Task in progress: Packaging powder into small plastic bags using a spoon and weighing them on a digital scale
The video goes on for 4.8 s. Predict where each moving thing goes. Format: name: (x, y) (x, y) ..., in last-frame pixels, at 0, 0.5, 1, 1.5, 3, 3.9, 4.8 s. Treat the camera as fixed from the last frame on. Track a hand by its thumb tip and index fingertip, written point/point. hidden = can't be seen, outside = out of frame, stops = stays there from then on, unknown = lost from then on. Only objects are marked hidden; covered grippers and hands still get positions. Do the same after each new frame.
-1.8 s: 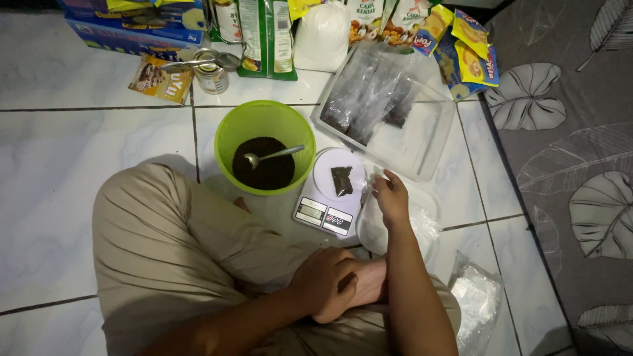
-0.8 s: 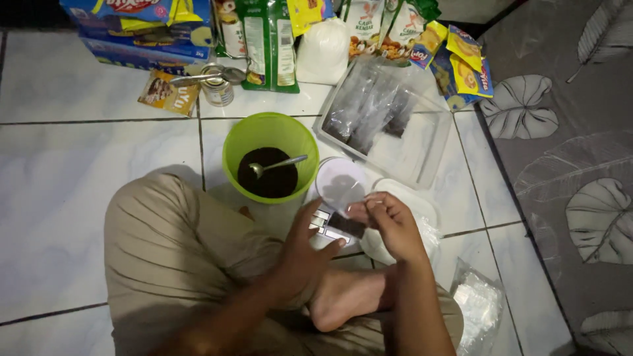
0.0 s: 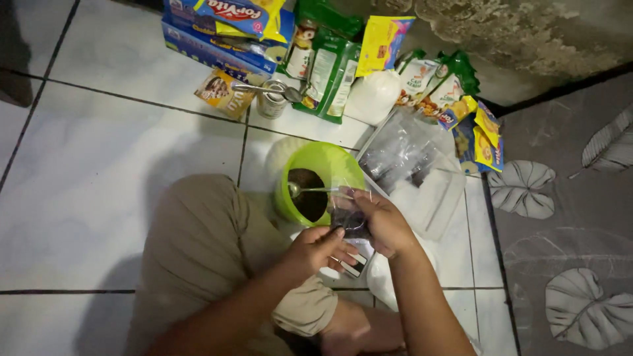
small clear plastic bag of dark powder: (349, 218) (347, 214) (347, 215) (347, 216) (346, 216) (351, 237) (398, 252)
left hand: (343, 230)/(348, 240) (343, 228)/(348, 242) (345, 231)/(349, 244) (345, 232)/(348, 245) (345, 233)/(348, 245) (348, 238)/(353, 228) (364, 296)/(359, 292)
right hand: (356, 193)/(342, 191) (356, 192)/(340, 189) (354, 191)/(341, 185) (353, 193)/(341, 187) (356, 194)/(343, 187) (385, 233)/(375, 209) (422, 247)/(410, 244)

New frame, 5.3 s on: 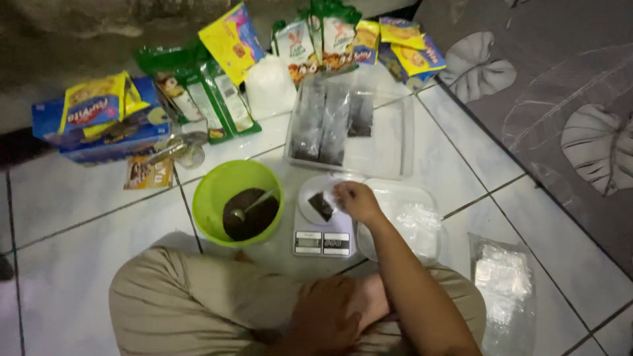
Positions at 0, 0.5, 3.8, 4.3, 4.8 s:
small clear plastic bag of dark powder: (324, 204) (329, 198) (361, 135) (361, 120) (364, 119)
right hand: (342, 187)/(334, 190) (351, 181)/(359, 174) (359, 158)/(349, 148) (361, 151)/(350, 138) (386, 185)/(393, 184)

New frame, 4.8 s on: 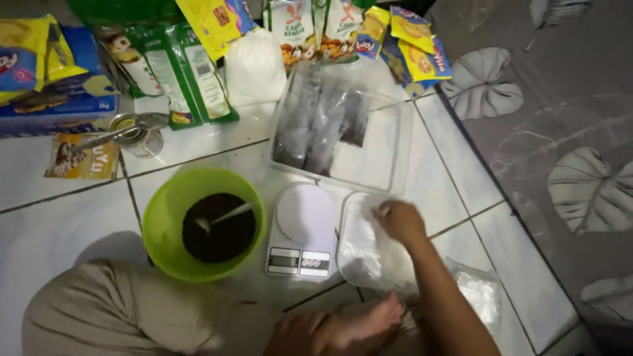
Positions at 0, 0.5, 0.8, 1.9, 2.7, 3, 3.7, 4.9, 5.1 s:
small clear plastic bag: hidden hidden (400, 255) (355, 308) (300, 303) (298, 303) (310, 309) (300, 317) (293, 311)
right hand: (374, 208)/(379, 207) (386, 263)/(425, 249) (403, 258)/(418, 247) (383, 282)/(387, 270) (320, 305)/(320, 285) (330, 295)/(337, 271) (327, 306)/(320, 303) (334, 306)/(299, 312) (364, 322)/(317, 313)

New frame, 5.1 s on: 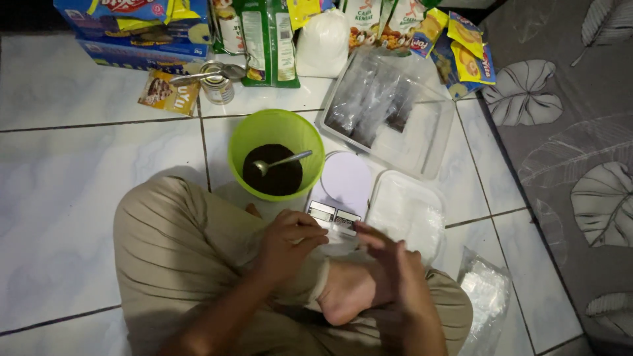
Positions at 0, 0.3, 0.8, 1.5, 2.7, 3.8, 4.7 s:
small clear plastic bag: (336, 233) (267, 190) (221, 172) (223, 163) (255, 155) (248, 152) (244, 162)
metal spoon: (282, 161) (282, 161) (268, 166) (271, 173) (311, 149) (312, 113) hidden
left hand: (326, 237)/(326, 232) (259, 201)/(254, 193) (209, 168)/(200, 162) (216, 161)/(209, 156) (241, 156)/(241, 150) (235, 160)/(233, 155) (233, 167)/(231, 158)
right hand: (404, 238)/(357, 238) (357, 194)/(348, 181) (283, 166)/(286, 168) (278, 171)/(283, 172) (315, 146)/(314, 149) (324, 120)/(322, 120) (274, 169)/(279, 168)

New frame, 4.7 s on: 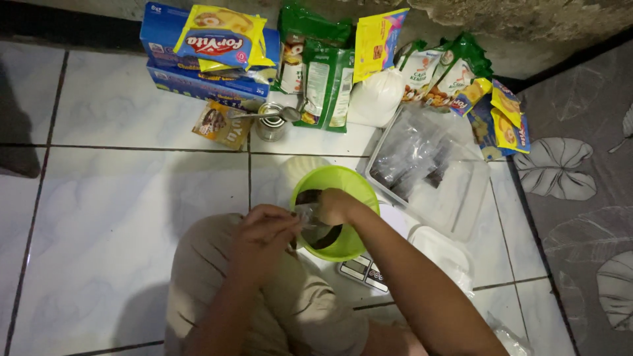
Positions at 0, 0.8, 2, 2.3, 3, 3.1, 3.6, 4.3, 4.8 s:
small clear plastic bag: (309, 221) (320, 217) (307, 210) (319, 226) (421, 309) (422, 313) (407, 303) (387, 233) (386, 232)
metal spoon: hidden (359, 203) (359, 196) (346, 199) (319, 205) stops
left hand: (296, 223)/(296, 215) (309, 217)/(306, 210) (290, 213)/(287, 207) (303, 237)/(302, 229) (368, 285)/(374, 273) (374, 292)/(387, 295) (390, 300)/(390, 309) (390, 328)/(389, 322) (386, 331)/(388, 324)
right hand: (317, 215)/(319, 213) (370, 203)/(364, 203) (379, 201)/(370, 206) (344, 208)/(330, 202) (460, 296)/(422, 269) (465, 302)/(422, 273) (438, 298)/(424, 287) (409, 233)/(407, 229) (416, 237)/(420, 230)

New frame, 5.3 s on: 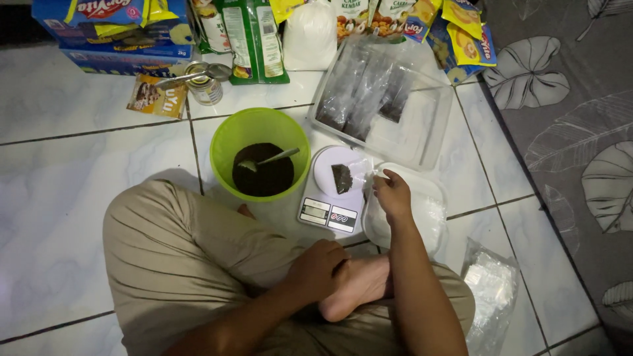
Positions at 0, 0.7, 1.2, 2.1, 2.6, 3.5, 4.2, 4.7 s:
small clear plastic bag: (348, 178) (348, 177) (340, 175) (239, 174) (232, 172) (216, 172) (213, 167) (209, 168)
metal spoon: (268, 159) (268, 159) (268, 159) hidden hidden (269, 162) (302, 141) (264, 153)
left hand: (346, 266)/(350, 259) (346, 266)/(348, 260) (320, 217)/(332, 218) (195, 170)/(222, 166) (199, 170)/(225, 165) (172, 164)/(197, 159) (170, 156)/(192, 157) (169, 153)/(188, 159)
right hand: (377, 177)/(383, 171) (375, 180)/(380, 171) (359, 170)/(351, 164) (267, 174)/(276, 152) (234, 188)/(231, 164) (265, 165)/(274, 163) (297, 147)/(297, 140) (258, 156)/(257, 154)

